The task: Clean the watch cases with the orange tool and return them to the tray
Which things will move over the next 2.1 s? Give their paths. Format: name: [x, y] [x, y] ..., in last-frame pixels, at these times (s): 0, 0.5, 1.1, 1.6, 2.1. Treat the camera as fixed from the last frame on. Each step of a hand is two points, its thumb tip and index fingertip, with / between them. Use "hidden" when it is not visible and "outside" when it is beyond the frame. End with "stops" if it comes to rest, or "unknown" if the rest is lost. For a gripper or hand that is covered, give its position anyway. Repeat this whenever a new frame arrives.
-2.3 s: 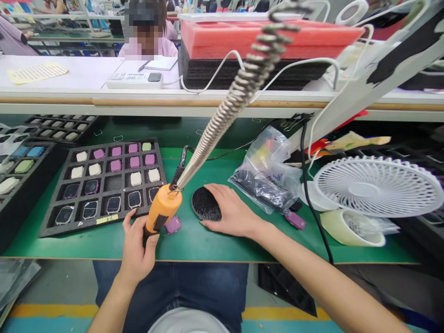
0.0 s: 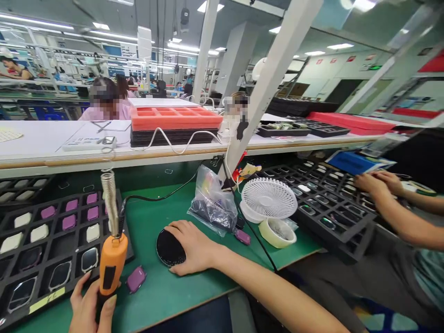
orange electric screwdriver: [112, 265] [118, 262] [120, 263] stops
round perforated screw dish: [171, 248] [166, 243] [171, 236] [167, 238] [167, 243]
right hand: [170, 255]/[165, 229] [165, 251]/[162, 226] [168, 243]/[165, 222] [166, 247]/[164, 224] [165, 251]/[162, 228]

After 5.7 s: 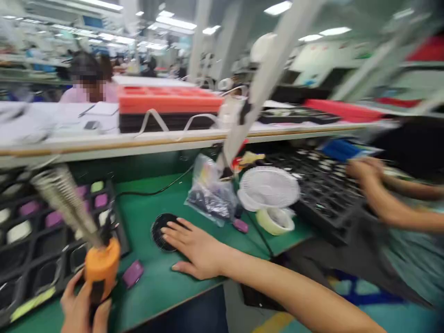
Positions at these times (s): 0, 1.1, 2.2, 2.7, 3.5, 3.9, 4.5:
orange electric screwdriver: [101, 271] [122, 264] [122, 263] [120, 265] [123, 258] stops
right hand: [174, 273]/[160, 237] [179, 260]/[161, 235] [182, 259]/[165, 234] [187, 254]/[171, 231] [183, 267]/[162, 246] [193, 265]/[170, 245] [183, 271]/[160, 249]

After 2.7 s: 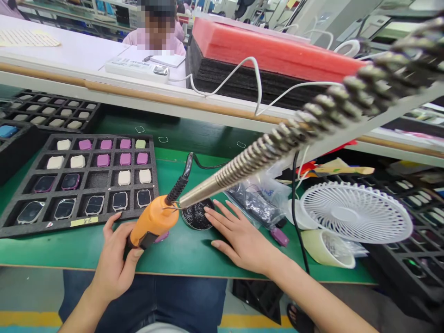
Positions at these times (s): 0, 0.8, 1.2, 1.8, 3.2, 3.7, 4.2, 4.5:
right hand: [213, 238]/[203, 212] [207, 248]/[191, 222] [217, 251]/[200, 225] [207, 252]/[189, 224] [211, 235]/[201, 209] [210, 245]/[197, 218] [204, 244]/[195, 214] [190, 234]/[192, 200]

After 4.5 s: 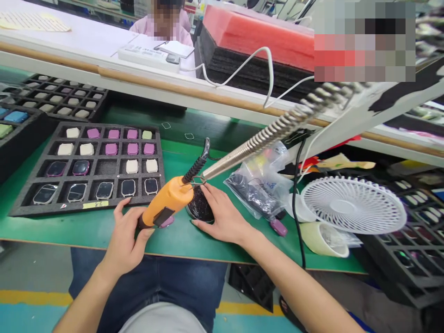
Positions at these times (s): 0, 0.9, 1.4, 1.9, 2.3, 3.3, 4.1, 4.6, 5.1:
round perforated screw dish: [201, 204] [200, 211] [201, 215] [204, 207] [203, 204] [205, 208] [200, 212] stops
right hand: [195, 222]/[197, 190] [195, 222]/[201, 193] [198, 223]/[198, 195] [199, 216]/[203, 190] [194, 221]/[205, 185] [198, 224]/[210, 187] [205, 236]/[192, 193] [198, 206]/[195, 187] [201, 210]/[199, 189]

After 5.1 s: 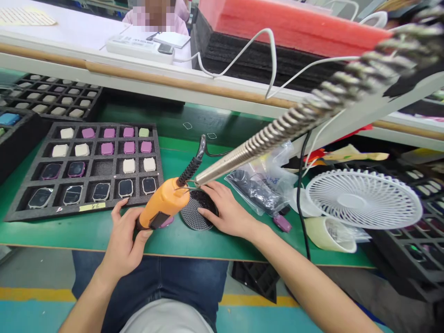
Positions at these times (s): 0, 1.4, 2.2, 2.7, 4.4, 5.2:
orange electric screwdriver: [162, 206] [158, 202] [161, 203] [158, 203] [269, 221] [247, 217]
purple watch case: [166, 221] [166, 221] [166, 221] [166, 221] [160, 217] [171, 233]
left hand: [147, 227]/[151, 219] [147, 228]/[150, 222] [147, 228]/[150, 222] [146, 228]/[150, 220] [200, 228]/[197, 228] [176, 236]/[178, 228]
right hand: [201, 209]/[199, 187] [205, 213]/[201, 187] [209, 217]/[203, 190] [210, 220]/[201, 189] [257, 229]/[229, 211] [258, 223]/[246, 206]

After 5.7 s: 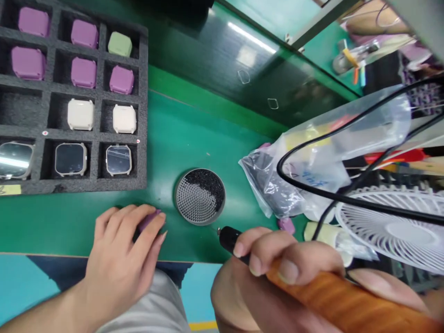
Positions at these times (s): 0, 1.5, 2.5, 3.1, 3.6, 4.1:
orange electric screwdriver: [340, 301] [297, 285] [293, 285] [303, 291] [259, 302] [243, 284]
purple watch case: [150, 221] [166, 233] [166, 233] [166, 232] [171, 240] [170, 240]
left hand: [157, 232]/[166, 218] [160, 241]/[174, 232] [164, 241]/[175, 232] [168, 242]/[175, 233] [171, 250]/[180, 240] [172, 249]/[180, 235]
right hand: [363, 314]/[329, 254] [332, 322]/[301, 262] outside/[286, 263] unknown

